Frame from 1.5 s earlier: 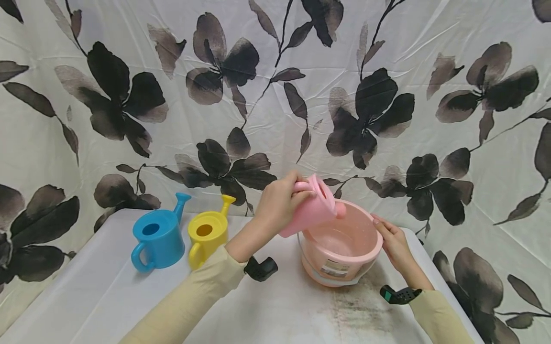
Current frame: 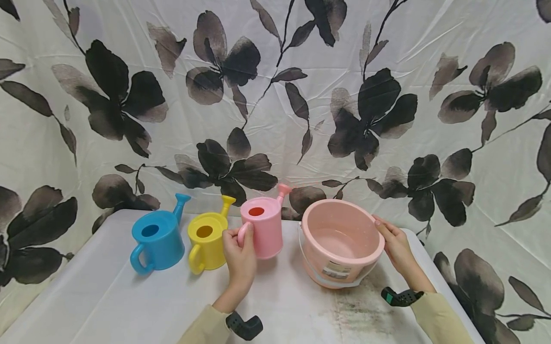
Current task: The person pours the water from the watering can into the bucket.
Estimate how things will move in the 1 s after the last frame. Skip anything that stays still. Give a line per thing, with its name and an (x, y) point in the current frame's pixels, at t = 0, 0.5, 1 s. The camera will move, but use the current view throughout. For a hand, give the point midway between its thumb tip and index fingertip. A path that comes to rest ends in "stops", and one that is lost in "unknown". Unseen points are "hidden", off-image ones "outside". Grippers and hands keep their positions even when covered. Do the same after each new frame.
pink watering can: (263, 227) (265, 235) (265, 241)
left hand: (240, 226) (245, 233) (246, 242)

